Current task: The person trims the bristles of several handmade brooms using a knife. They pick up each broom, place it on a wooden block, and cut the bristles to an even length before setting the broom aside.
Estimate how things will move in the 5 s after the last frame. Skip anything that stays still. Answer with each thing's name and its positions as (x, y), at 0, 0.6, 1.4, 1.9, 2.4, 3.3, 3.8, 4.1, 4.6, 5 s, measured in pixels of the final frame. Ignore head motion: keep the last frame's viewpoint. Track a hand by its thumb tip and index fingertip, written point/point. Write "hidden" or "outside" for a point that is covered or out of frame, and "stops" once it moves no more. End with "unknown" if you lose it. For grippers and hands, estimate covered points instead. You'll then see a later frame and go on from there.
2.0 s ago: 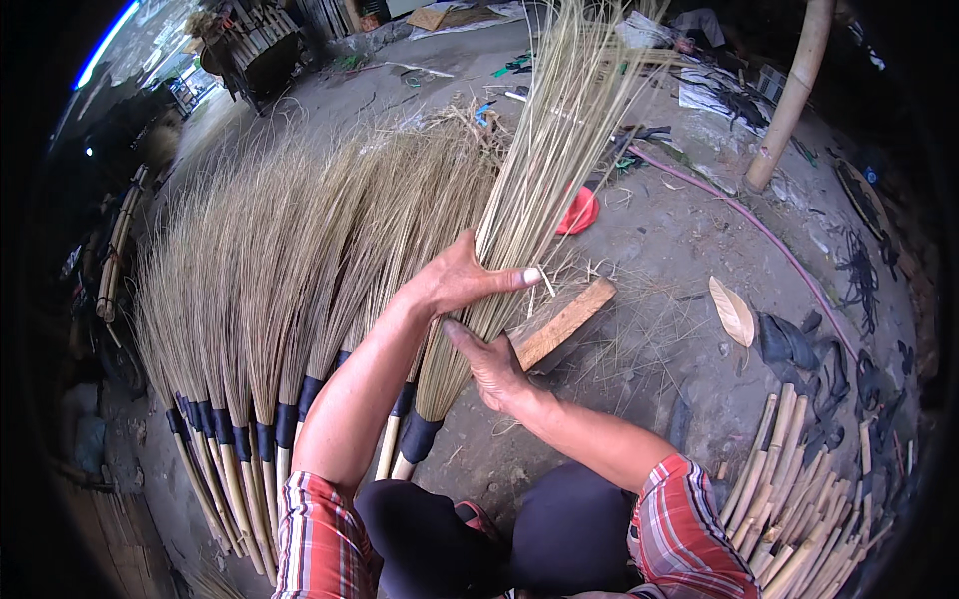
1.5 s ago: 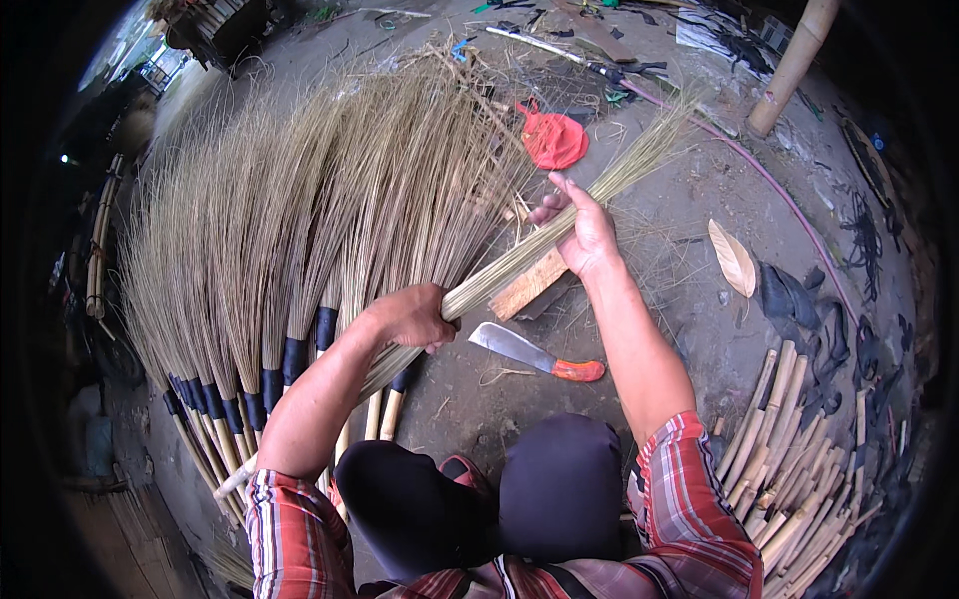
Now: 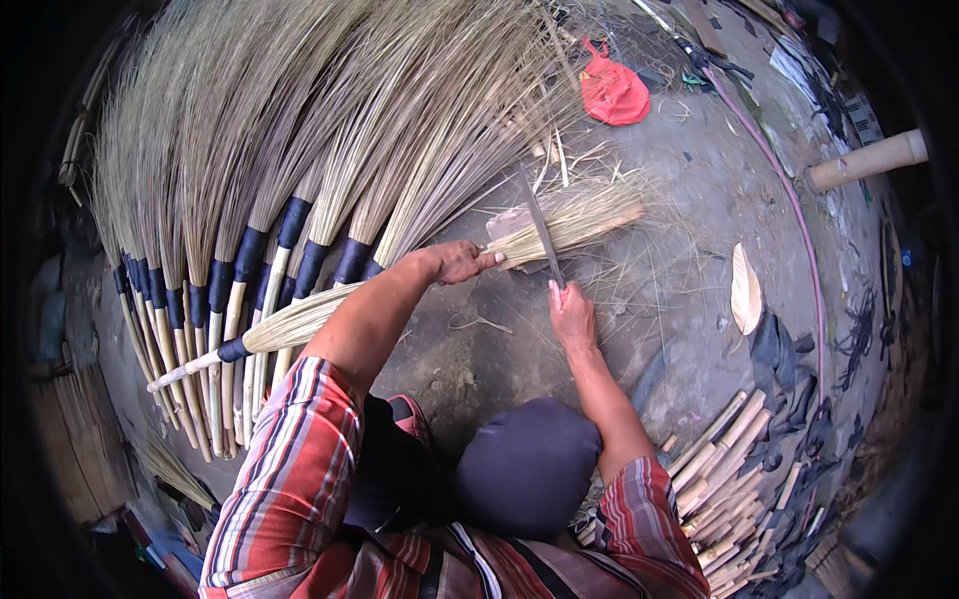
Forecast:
knife with orange handle: (545, 243) (548, 234) (555, 238) (561, 234) (562, 227) (551, 255) (560, 257) (555, 311) stops
grass broom with black binding: (357, 301) (357, 301) (360, 299) (361, 295) (364, 296) (360, 300) (341, 297) (330, 285) (271, 295) (127, 319)
left hand: (507, 254)/(470, 275) (505, 260)/(476, 268) (502, 260)/(479, 257) (498, 256)/(473, 253) (496, 259)/(475, 255) (498, 255)/(477, 253) (500, 268)/(483, 252) (415, 207)/(393, 115) (242, 333)/(225, 303) (157, 403)/(130, 395)
right hand: (557, 283)/(566, 294) (557, 273)/(566, 290) (557, 276)/(565, 294) (561, 278)/(566, 296) (556, 280)/(562, 294) (549, 295)/(556, 307) (547, 294)/(576, 281) (517, 192)/(506, 167) (559, 137)/(530, 131) (667, 139)/(618, 135)

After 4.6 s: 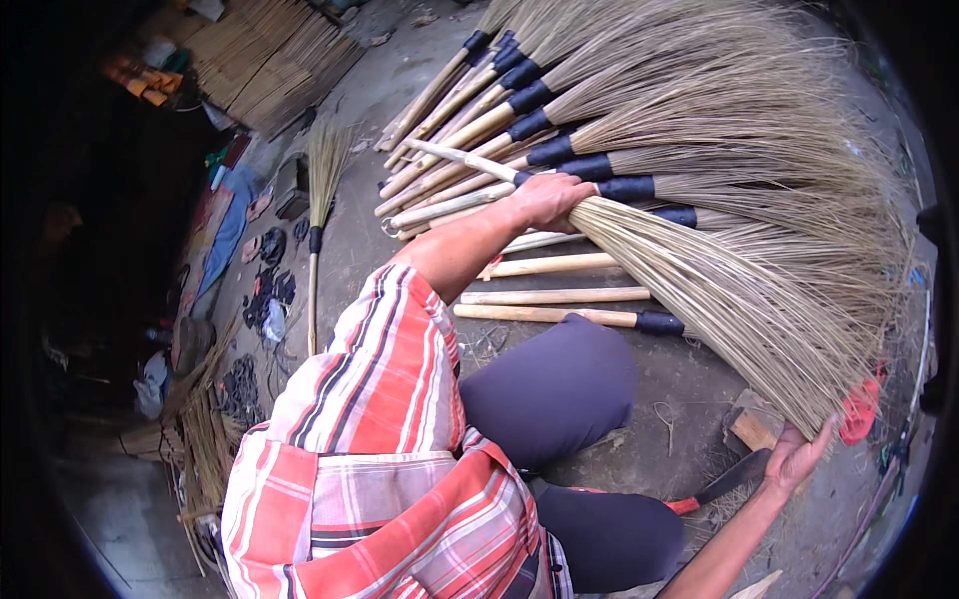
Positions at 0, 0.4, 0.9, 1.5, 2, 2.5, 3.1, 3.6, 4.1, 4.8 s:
knife with orange handle: (721, 485) (721, 485) (721, 485) (721, 485) (721, 485) (721, 485) (712, 481) (706, 478) (744, 502) (790, 459)
grass broom with black binding: (637, 247) (526, 86) (359, 184) stops
grass broom with black binding: (719, 337) (719, 337) (719, 337) (756, 315) (804, 361) (778, 325) (720, 354) (657, 315) (641, 308) (639, 310)
left hand: (578, 226)/(597, 196) (474, 161)/(451, 118) (570, 257)/(561, 240) (642, 317)/(641, 299) (691, 369)/(678, 326) (853, 395)/(855, 343) (756, 422)/(761, 403) (746, 426)/(733, 402) (736, 419)/(716, 398) (735, 421)/(715, 402)
right hand: (843, 426)/(834, 396) (855, 483)/(842, 447) (821, 494)/(810, 467) (793, 502)/(783, 479) (854, 394)/(837, 362) (762, 319)/(767, 299) (818, 439)/(815, 409) (673, 490)/(677, 497) (705, 519)/(704, 524) (748, 471)/(740, 479)

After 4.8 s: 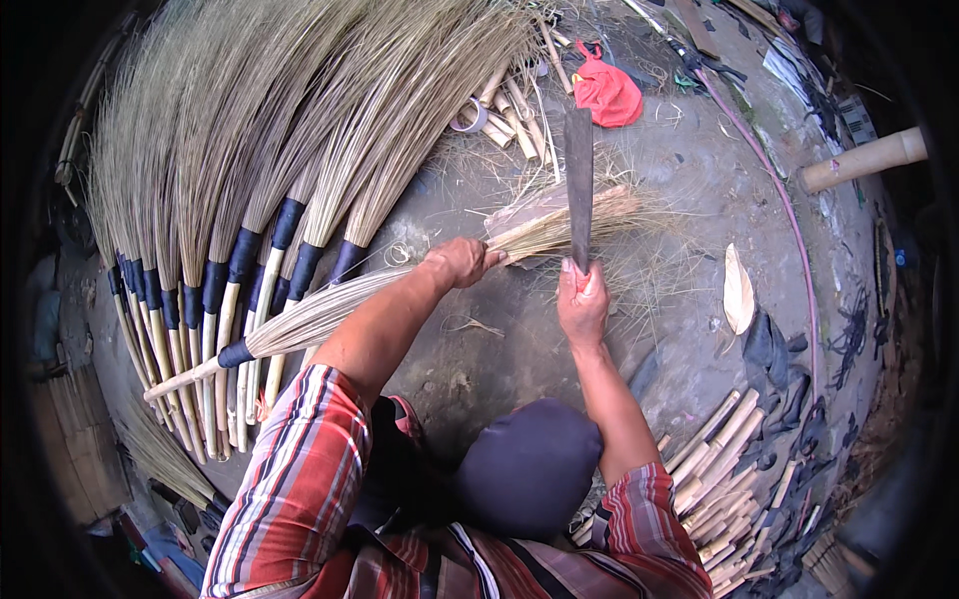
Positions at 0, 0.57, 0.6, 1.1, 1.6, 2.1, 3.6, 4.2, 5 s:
knife with orange handle: (580, 210) (552, 231) (554, 229) (569, 225) (555, 236) (555, 248) (564, 285) stops
grass broom with black binding: (348, 301) (355, 298) (357, 297) (360, 299) (359, 303) (352, 302) (133, 460) (148, 450) hidden
grass broom with black binding: (378, 199) (378, 199) (378, 199) (378, 199) (378, 199) (378, 199) (378, 199) (374, 196) (479, 170)
left hand: (504, 254)/(478, 263) (502, 251)/(479, 251) (501, 250)/(478, 250) (500, 254)/(477, 251) (501, 254)/(478, 253) (499, 261)/(485, 251) (154, 461)/(133, 474) (339, 326)/(327, 317) (328, 310)/(332, 233)
right hand: (561, 267)/(569, 275) (551, 274)/(561, 282) (553, 273)/(562, 282) (555, 275)/(561, 286) (548, 284)/(557, 293) (547, 290)/(562, 293) (630, 153)/(605, 159) (646, 240)/(626, 236) (519, 146)/(506, 124)

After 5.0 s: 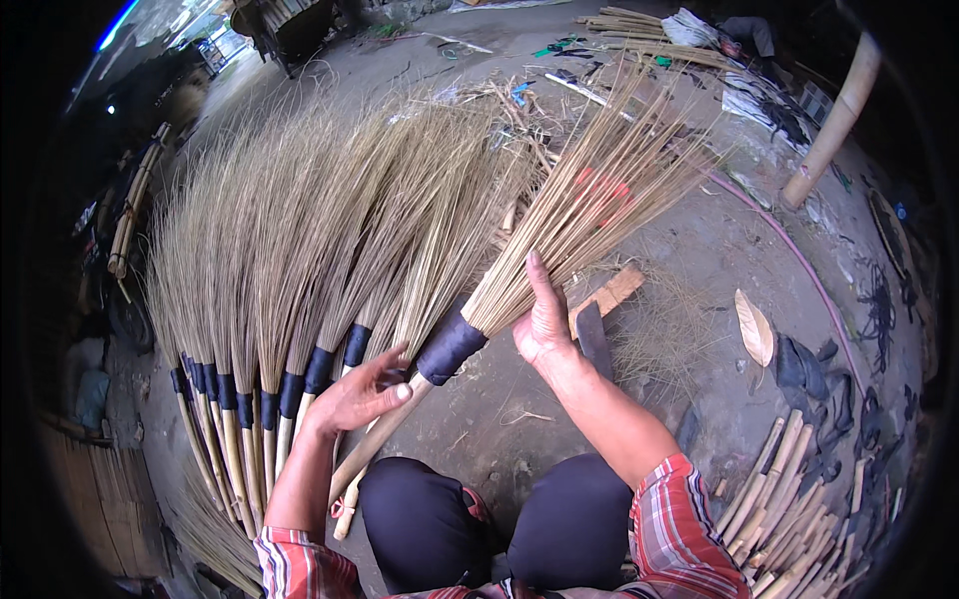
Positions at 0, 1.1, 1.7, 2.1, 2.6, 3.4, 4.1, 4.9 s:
knife with orange handle: (595, 344) (595, 344) (640, 381) (582, 333) (583, 327) (584, 325) (584, 327) (590, 333)
grass broom with black binding: (509, 285) (455, 383) (424, 403) stops
left hand: (414, 391)/(406, 343) (558, 348)/(539, 345) (543, 348)/(525, 360) (544, 348)/(526, 359) (545, 351)/(526, 354) (546, 351)/(525, 354) (545, 353)/(527, 355) (544, 358)/(530, 351)
right hand: (532, 261)/(522, 247) (596, 336)/(606, 329) (630, 415)/(630, 420) (595, 363)/(605, 362) (593, 358)/(603, 363) (594, 353)/(603, 362) (591, 361)/(599, 368) (591, 363)/(605, 363)

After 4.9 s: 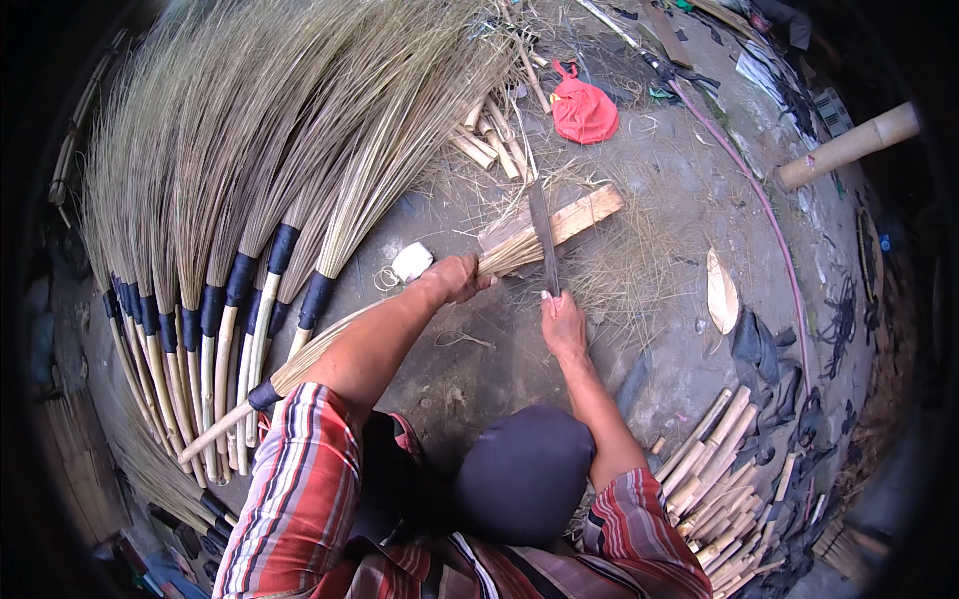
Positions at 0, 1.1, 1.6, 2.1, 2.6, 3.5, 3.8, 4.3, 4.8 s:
knife with orange handle: (548, 258) (529, 335) (529, 335) (529, 335) (529, 335) (529, 335) (529, 335) (552, 331) (610, 248)
grass broom with black binding: (357, 325) (235, 330) (148, 485) (148, 485) hidden hidden hidden hidden hidden
grass broom with black binding: (343, 232) (343, 232) (343, 232) (344, 225) (455, 205) (412, 240) (361, 288) (351, 300) (344, 308)
left hand: (492, 278)/(476, 267) (231, 404)/(209, 391) (217, 414)/(205, 415) (318, 363)/(308, 358) (347, 374)/(345, 343) (472, 237)/(452, 230) (507, 273)/(495, 258) (502, 258)/(474, 259) (504, 254)/(476, 263)
right hand: (544, 292)/(560, 294) (576, 158)/(536, 162) (575, 180)/(548, 184) (614, 247)/(591, 249) (490, 207)/(459, 161) (647, 160)/(606, 133) (536, 242)/(524, 235) (544, 358)/(551, 356) (569, 301)/(578, 300)

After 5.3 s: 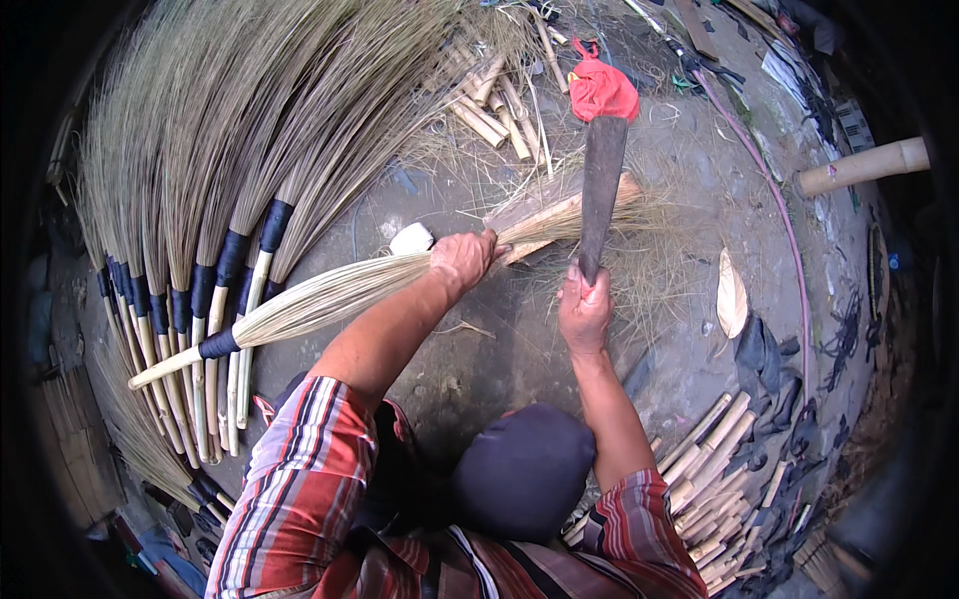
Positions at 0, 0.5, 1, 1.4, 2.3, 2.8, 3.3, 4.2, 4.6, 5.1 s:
knife with orange handle: (596, 217) (552, 236) (553, 231) (555, 237) (564, 242) (525, 346) stops
grass broom with black binding: (342, 291) (346, 290) (345, 292) (349, 292) (329, 285) (302, 327) (218, 337) (126, 456) (126, 456) hidden
grass broom with black binding: (298, 177) (298, 177) (298, 177) (298, 177) (298, 177) (298, 177) (322, 165) (350, 152) (365, 136) (515, 182)
left hand: (508, 249)/(481, 246) (510, 250)/(486, 245) (510, 249)/(487, 245) (511, 249)/(488, 247) (505, 246)/(479, 236) (242, 347)/(216, 251) (224, 404)/(202, 386) (280, 308)/(263, 300) (270, 330)/(259, 325) (412, 281)/(400, 189)
right hand: (565, 272)/(573, 278) (559, 271)/(569, 283) (550, 277)/(559, 288) (556, 279)/(563, 285) (550, 274)/(574, 267) (498, 198)/(488, 173) (586, 136)/(553, 141) (656, 258)/(639, 257) (569, 233)/(554, 228) (579, 185)/(557, 158)

